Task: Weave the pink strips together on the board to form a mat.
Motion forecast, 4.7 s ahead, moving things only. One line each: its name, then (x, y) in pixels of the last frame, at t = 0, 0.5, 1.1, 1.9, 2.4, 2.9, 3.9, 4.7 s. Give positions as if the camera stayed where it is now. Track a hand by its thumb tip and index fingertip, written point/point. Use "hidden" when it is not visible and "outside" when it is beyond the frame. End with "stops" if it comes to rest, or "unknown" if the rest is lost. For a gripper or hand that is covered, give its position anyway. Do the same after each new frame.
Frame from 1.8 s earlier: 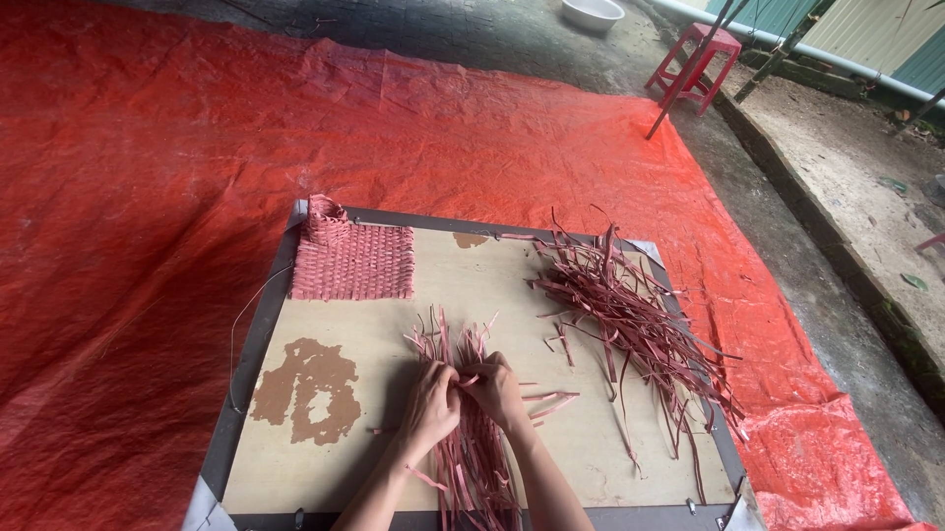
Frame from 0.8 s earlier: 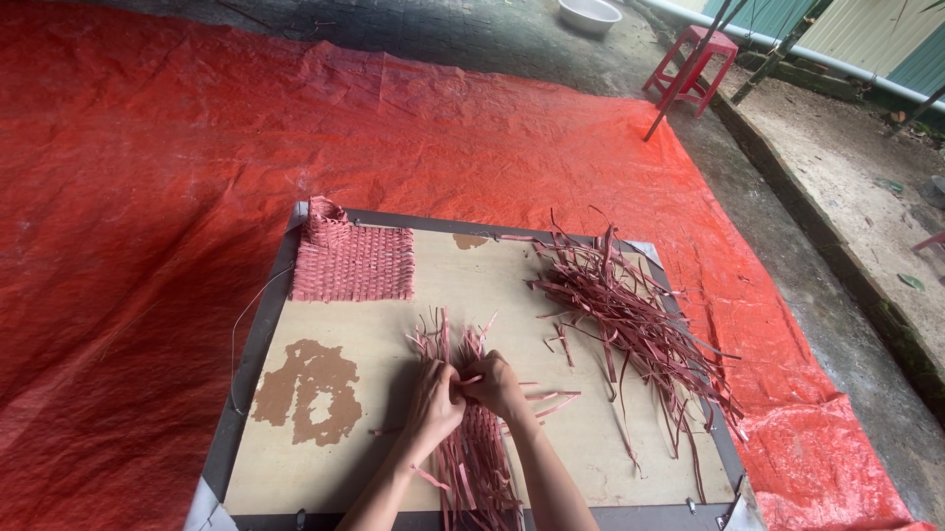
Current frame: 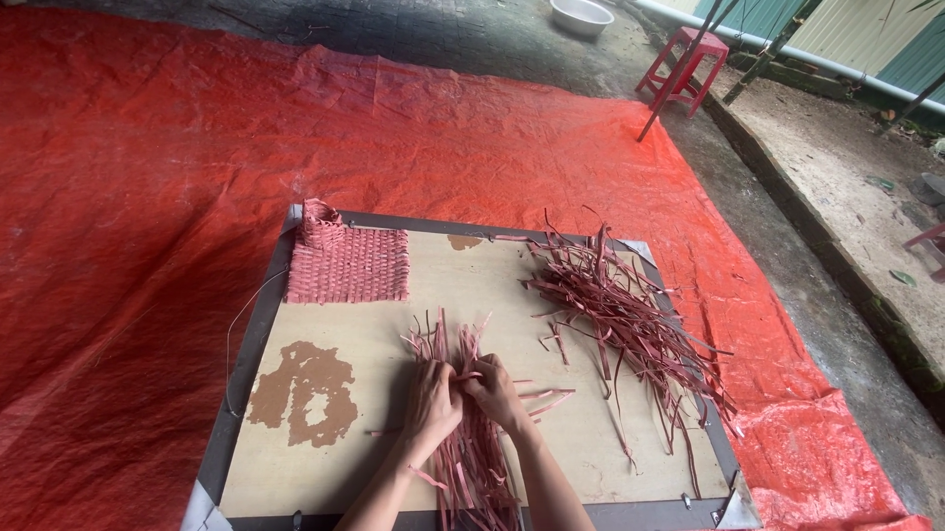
left hand: (450, 391)/(451, 382) (447, 377)/(452, 379) (456, 387)/(455, 383) (452, 387)/(459, 381) (458, 380)/(455, 380) stops
right hand: (463, 382)/(458, 378) (464, 394)/(467, 390) (472, 385)/(465, 381) (475, 379)/(477, 378) (475, 381)/(471, 373) (469, 370)/(464, 350) (486, 361)/(484, 366) (477, 390)/(474, 392)

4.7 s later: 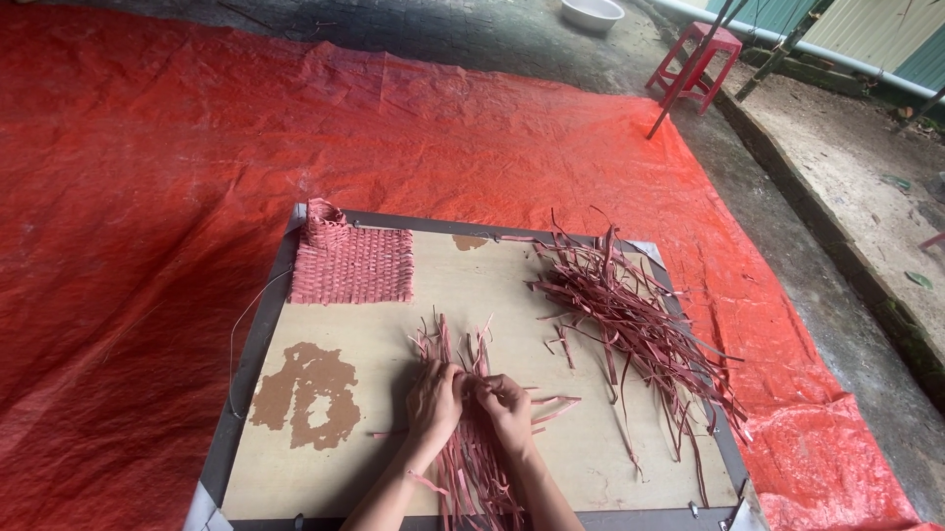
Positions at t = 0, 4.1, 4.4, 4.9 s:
left hand: (460, 373)/(458, 378) (467, 407)/(460, 412) (466, 393)/(460, 400) (456, 396)/(456, 401)

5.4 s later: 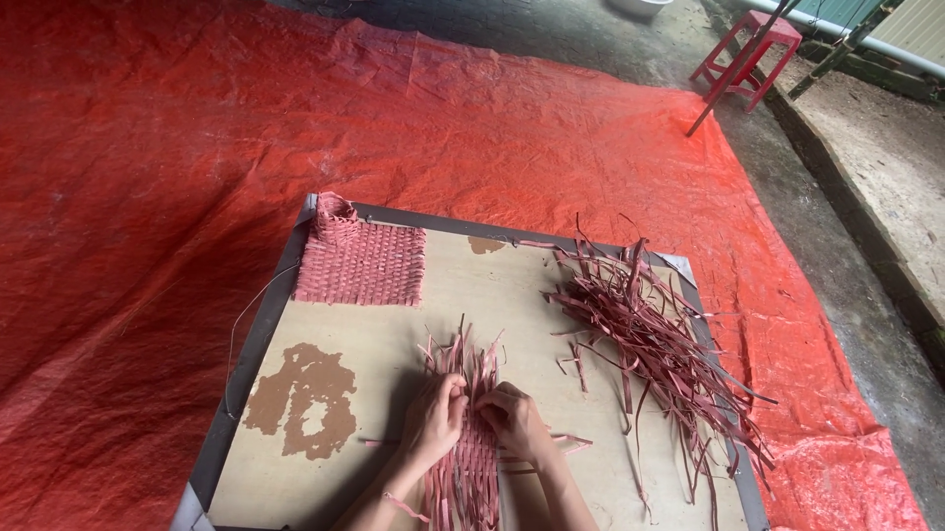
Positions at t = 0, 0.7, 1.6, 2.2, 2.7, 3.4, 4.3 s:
left hand: (459, 396)/(464, 391) (473, 404)/(474, 401) (480, 410)/(469, 411) (474, 391)/(470, 398) (479, 399)/(470, 403) (457, 388)/(466, 382) (469, 398)/(480, 393)
right hand: (483, 409)/(477, 408) (493, 404)/(483, 393) (490, 375)/(483, 372) (505, 423)/(507, 427) (481, 380)/(482, 382) (494, 402)/(479, 394) (491, 404)/(484, 400)

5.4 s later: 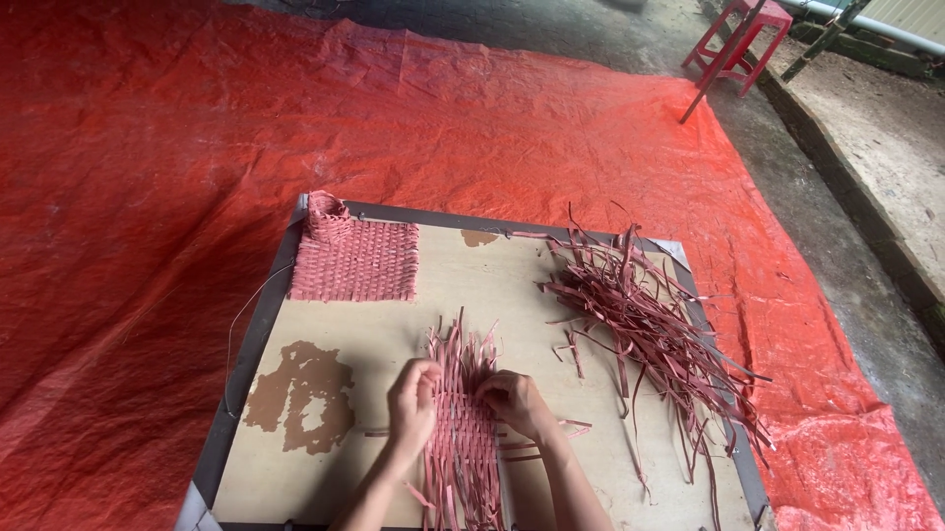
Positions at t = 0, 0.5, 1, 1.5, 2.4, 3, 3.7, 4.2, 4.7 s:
left hand: (427, 381)/(439, 373) (450, 425)/(427, 391) (448, 425)/(427, 389) (446, 409)/(439, 388) (448, 412)/(429, 394) (449, 411)/(436, 392) (448, 409)/(443, 390) (456, 407)/(436, 374) (452, 402)/(472, 393)
right hand: (488, 395)/(476, 397) (483, 395)/(467, 393) (480, 391)/(461, 397) (479, 391)/(462, 395) (469, 405)/(461, 399) (472, 407)/(462, 400) (467, 409)/(463, 401) (460, 402)/(463, 399) (475, 398)/(474, 387)

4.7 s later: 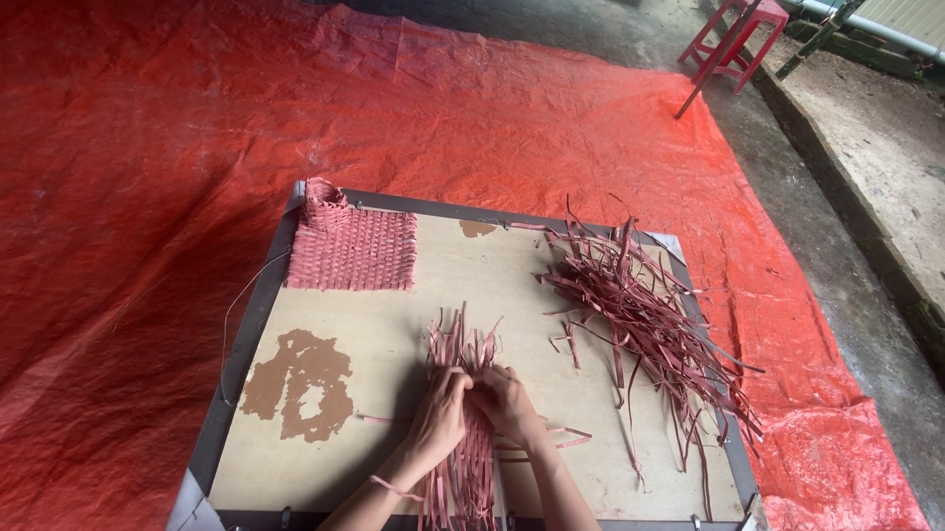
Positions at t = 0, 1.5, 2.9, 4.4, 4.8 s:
left hand: (448, 400)/(469, 390) (471, 385)/(473, 391) (471, 383)/(472, 388) (470, 383)/(472, 386) (482, 385)/(476, 388)
right hand: (472, 396)/(471, 385) (492, 364)/(479, 350) (493, 363)/(488, 351) (503, 387)/(500, 389) (494, 382)/(491, 371)

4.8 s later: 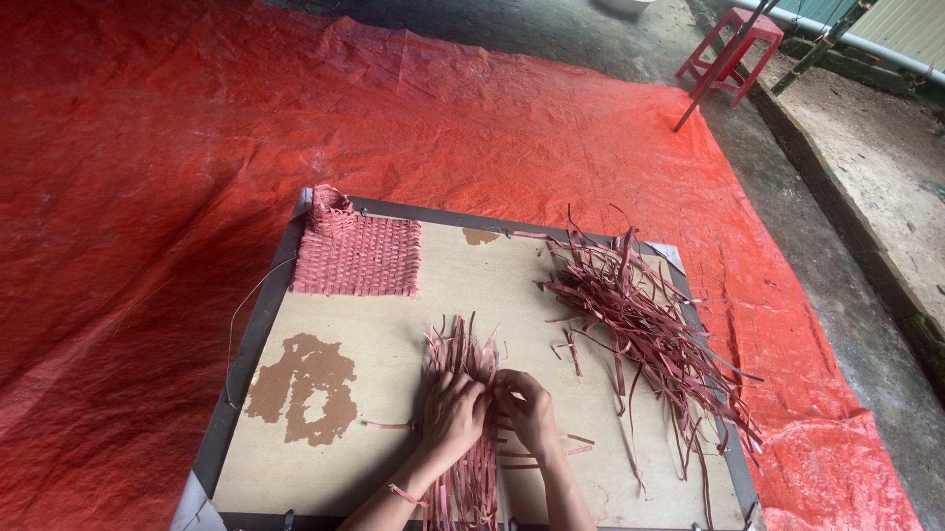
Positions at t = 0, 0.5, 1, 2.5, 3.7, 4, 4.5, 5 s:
left hand: (486, 394)/(480, 396) (477, 395)/(486, 379) (481, 395)/(480, 401) (478, 401)/(485, 397) (462, 411)/(479, 404) (462, 408)/(478, 406) (443, 451)/(424, 396) (449, 436)/(441, 397)
right hand: (498, 391)/(495, 380) (499, 393)/(486, 388) (510, 374)/(492, 376) (500, 391)/(497, 396) (493, 437)/(485, 407) (495, 430)/(489, 417) (496, 420)/(497, 418) (495, 404)/(478, 395)

